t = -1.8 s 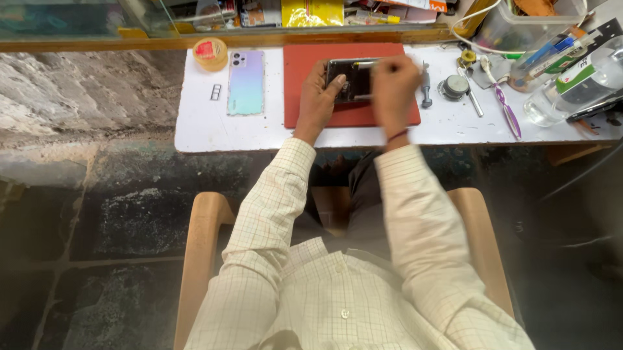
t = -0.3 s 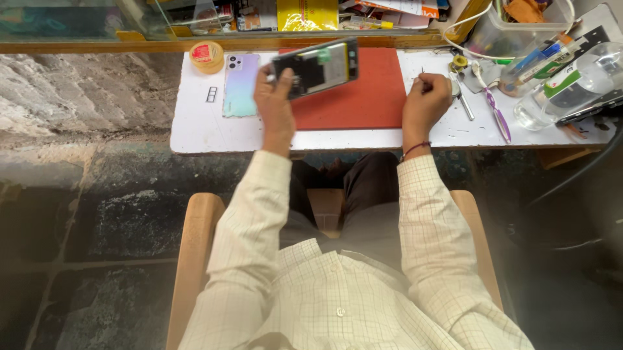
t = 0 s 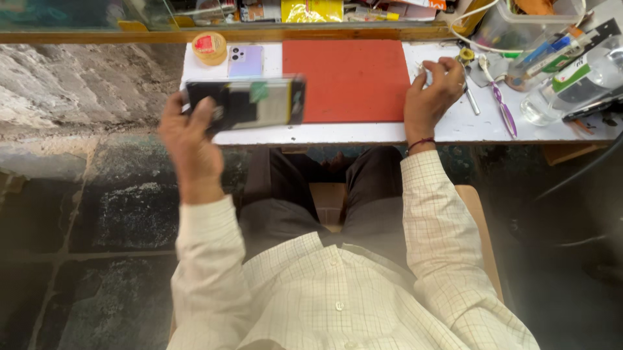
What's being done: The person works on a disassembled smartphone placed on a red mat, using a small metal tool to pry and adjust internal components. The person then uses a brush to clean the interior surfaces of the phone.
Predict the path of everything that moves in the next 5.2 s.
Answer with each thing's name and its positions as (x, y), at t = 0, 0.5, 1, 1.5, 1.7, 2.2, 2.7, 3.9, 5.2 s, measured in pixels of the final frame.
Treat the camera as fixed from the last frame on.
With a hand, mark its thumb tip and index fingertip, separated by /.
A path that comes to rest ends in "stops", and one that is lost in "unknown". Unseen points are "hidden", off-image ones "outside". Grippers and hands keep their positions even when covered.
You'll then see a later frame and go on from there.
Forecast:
opened smartphone with exposed battery: (245, 103) (275, 226) (288, 230) (292, 224) (294, 225) (295, 226) (287, 224) (241, 169) (327, 73)
purple and white toothbrush: (500, 101) (496, 103) (388, 131) (315, 148) (333, 139) (375, 97) (439, 102) (412, 151) (350, 68)
left hand: (211, 104)/(198, 93) (271, 195)/(268, 191) (288, 203)/(292, 188) (286, 197)/(299, 184) (289, 197)/(303, 184) (284, 194)/(303, 186) (272, 188)/(295, 180) (195, 128)/(223, 103) (286, 26)/(339, 31)
right hand: (421, 75)/(423, 70) (492, 110)/(501, 102) (389, 154)/(393, 144) (339, 163)/(337, 161) (349, 155)/(345, 153) (385, 126)/(383, 117) (428, 117)/(426, 117) (421, 168)/(422, 152) (348, 100)/(346, 68)

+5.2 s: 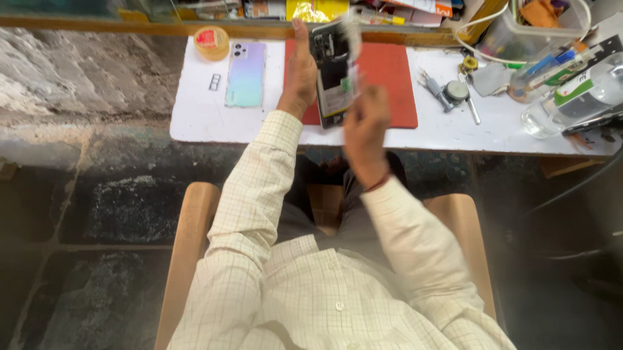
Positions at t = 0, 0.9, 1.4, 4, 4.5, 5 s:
opened smartphone with exposed battery: (333, 74) (325, 78) (328, 81) (327, 87) (328, 83) (326, 81)
purple and white toothbrush: (358, 70) (344, 152) (358, 68) hidden hidden (346, 223)
left hand: (295, 24)/(347, 32) (280, 35)/(327, 35) (286, 32)/(331, 41) (305, 42)/(326, 40) (288, 37)/(327, 38) (286, 39)/(324, 33)
right hand: (353, 102)/(353, 70) (366, 176)/(357, 158) (371, 84)/(367, 69) unknown

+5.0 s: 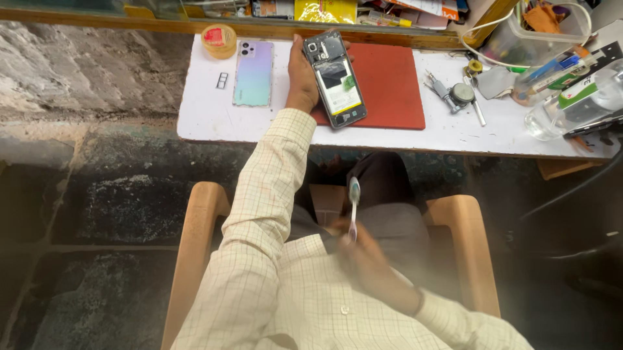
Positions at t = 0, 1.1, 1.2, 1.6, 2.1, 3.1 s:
opened smartphone with exposed battery: (334, 79) (329, 71) (331, 65) (337, 79) stops
purple and white toothbrush: (353, 220) (326, 68) (325, 67) (343, 119) (372, 147) (360, 69)
right hand: (344, 230)/(336, 217) (342, 88)/(334, 66) (341, 96)/(333, 72) (355, 145)/(348, 121) (378, 175)/(373, 148) (369, 88)/(364, 68)

